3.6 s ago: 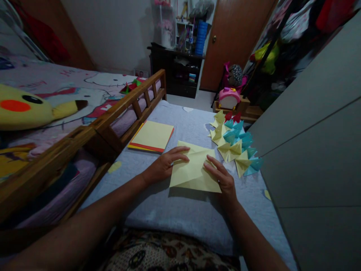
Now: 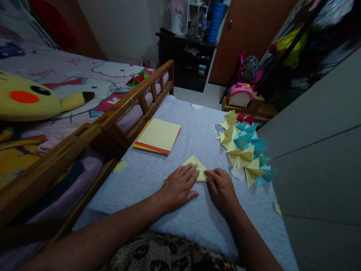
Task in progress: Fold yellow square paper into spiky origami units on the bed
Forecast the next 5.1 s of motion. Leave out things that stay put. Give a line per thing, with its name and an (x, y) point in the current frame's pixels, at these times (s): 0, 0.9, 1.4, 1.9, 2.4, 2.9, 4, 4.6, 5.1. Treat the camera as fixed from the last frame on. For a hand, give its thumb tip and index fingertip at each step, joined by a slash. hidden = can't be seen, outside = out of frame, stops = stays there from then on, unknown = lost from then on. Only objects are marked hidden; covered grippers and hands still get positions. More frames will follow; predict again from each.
left hand: (198, 194)/(199, 173) (198, 194)/(199, 172) (198, 196)/(203, 175) (198, 197)/(203, 176) (198, 201)/(204, 177) (199, 201)/(205, 179) (196, 202)/(203, 180) (170, 199)/(172, 181) (173, 192)/(178, 180)
right hand: (208, 177)/(204, 173) (208, 177)/(204, 173) (214, 179)/(208, 177) (219, 179)/(216, 178) (213, 189)/(205, 180) (204, 198)/(201, 186) (208, 188)/(200, 181) (195, 192)/(190, 179) (182, 199)/(181, 177)

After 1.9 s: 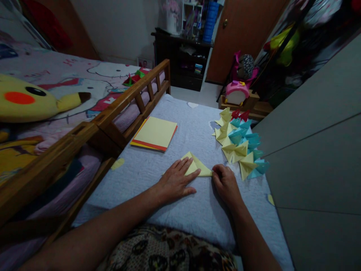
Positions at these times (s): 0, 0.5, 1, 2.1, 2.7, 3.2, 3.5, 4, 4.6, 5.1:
left hand: (194, 192)/(199, 171) (195, 195)/(200, 171) (195, 194)/(201, 174) (193, 196)/(199, 174) (168, 193)/(170, 177) (170, 187)/(175, 175) (168, 189)/(172, 177) (161, 187)/(164, 179) (168, 182)/(167, 171) (174, 174)/(172, 171)
right hand: (215, 173)/(212, 172) (208, 183)/(201, 174) (200, 192)/(198, 181) (204, 182)/(197, 176) (192, 187)/(186, 174) (179, 193)/(178, 173) (183, 193)/(183, 175) (210, 191)/(208, 177) (215, 191)/(213, 177) (220, 189)/(218, 178)

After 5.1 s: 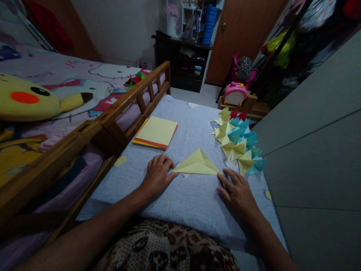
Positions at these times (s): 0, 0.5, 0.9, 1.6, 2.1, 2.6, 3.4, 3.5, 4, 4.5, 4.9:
yellow origami paper sheet: (198, 164) (198, 164) (201, 165) (191, 161) (186, 164) (185, 166) (189, 165) (189, 164) (190, 162) (189, 162) (193, 166)
left hand: (175, 171)/(173, 168) (178, 171)/(176, 171) (178, 169)/(176, 171) (181, 152)/(177, 144) (178, 158)/(178, 150) (179, 162)/(178, 148) (177, 160)/(177, 149) (177, 159)/(176, 148) (179, 160)/(178, 151) (181, 157)/(183, 158) (190, 158)/(192, 159)
right hand: (220, 185)/(218, 175) (220, 184)/(219, 175) (219, 177)/(222, 161) (210, 157)/(211, 153) (194, 168)/(189, 162) (190, 171)/(186, 168) (203, 171)/(204, 161) (204, 171)/(204, 160) (208, 165)/(205, 161) (206, 166)/(202, 163) (208, 166)/(204, 165)

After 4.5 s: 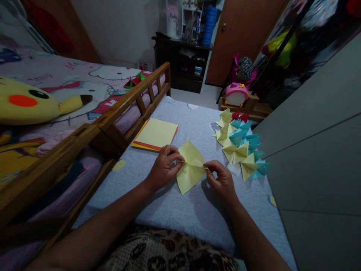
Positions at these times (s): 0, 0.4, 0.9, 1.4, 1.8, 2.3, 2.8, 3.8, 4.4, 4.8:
yellow origami paper sheet: (190, 166) (194, 171) (193, 171) (195, 171) (195, 170) (194, 171) (193, 174) (194, 178) (194, 174) (196, 176)
left hand: (182, 162)/(183, 163) (190, 162)/(193, 163) (184, 169)/(177, 141) (183, 174)/(176, 147) (191, 177)/(187, 153) (192, 178)/(189, 152) (188, 178)/(187, 153) (185, 169)/(187, 167) (184, 166)/(188, 167) (195, 170)/(197, 172)
right hand: (208, 171)/(203, 168) (210, 171)/(205, 170) (206, 172)/(207, 159) (209, 169)/(206, 164) (197, 173)/(195, 167) (197, 173)/(193, 169) (196, 173)/(194, 171) (207, 170)/(207, 165) (212, 172)/(209, 167) (208, 172)/(203, 172)

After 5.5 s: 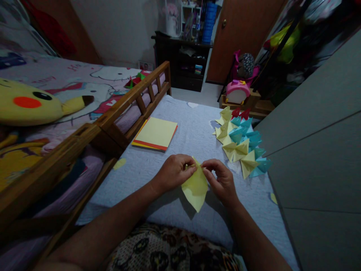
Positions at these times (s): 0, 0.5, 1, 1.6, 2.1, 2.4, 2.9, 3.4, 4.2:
yellow origami paper sheet: (195, 185) (189, 172) (188, 173) (188, 171) (188, 170) (189, 168) (188, 169) (186, 165) (188, 170)
left hand: (194, 168)/(195, 171) (189, 163)/(186, 166) (188, 164)/(186, 166) (186, 159)/(187, 156) (180, 170)/(185, 162) (186, 180)/(188, 179) (184, 200)/(192, 186) (187, 199)/(191, 191) (182, 188)/(187, 180)
right hand: (205, 170)/(204, 168) (202, 180)/(200, 165) (194, 178)/(194, 169) (194, 174)/(194, 164) (192, 174)/(194, 162) (193, 173)/(194, 165) (199, 169)/(202, 156) (185, 188)/(178, 174) (197, 170)/(198, 161)

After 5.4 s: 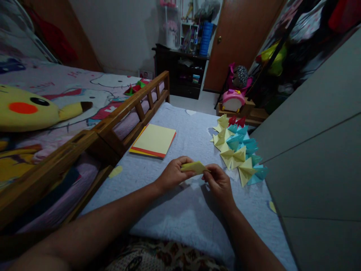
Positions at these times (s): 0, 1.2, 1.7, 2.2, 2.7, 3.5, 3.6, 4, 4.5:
left hand: (195, 173)/(194, 169) (194, 169)/(195, 168) (193, 172)/(193, 171) (193, 169)/(189, 170) (192, 167)/(188, 153) (192, 171)/(187, 157) (192, 172)/(187, 159) (191, 172)/(189, 162) (190, 170)/(195, 165)
right hand: (205, 172)/(204, 171) (206, 171)/(205, 164) (206, 170)/(205, 168) (205, 170)/(208, 166) (204, 169)/(205, 166) (205, 169)/(204, 165) (205, 169)/(204, 165) (205, 169)/(203, 164) (204, 171)/(208, 165)

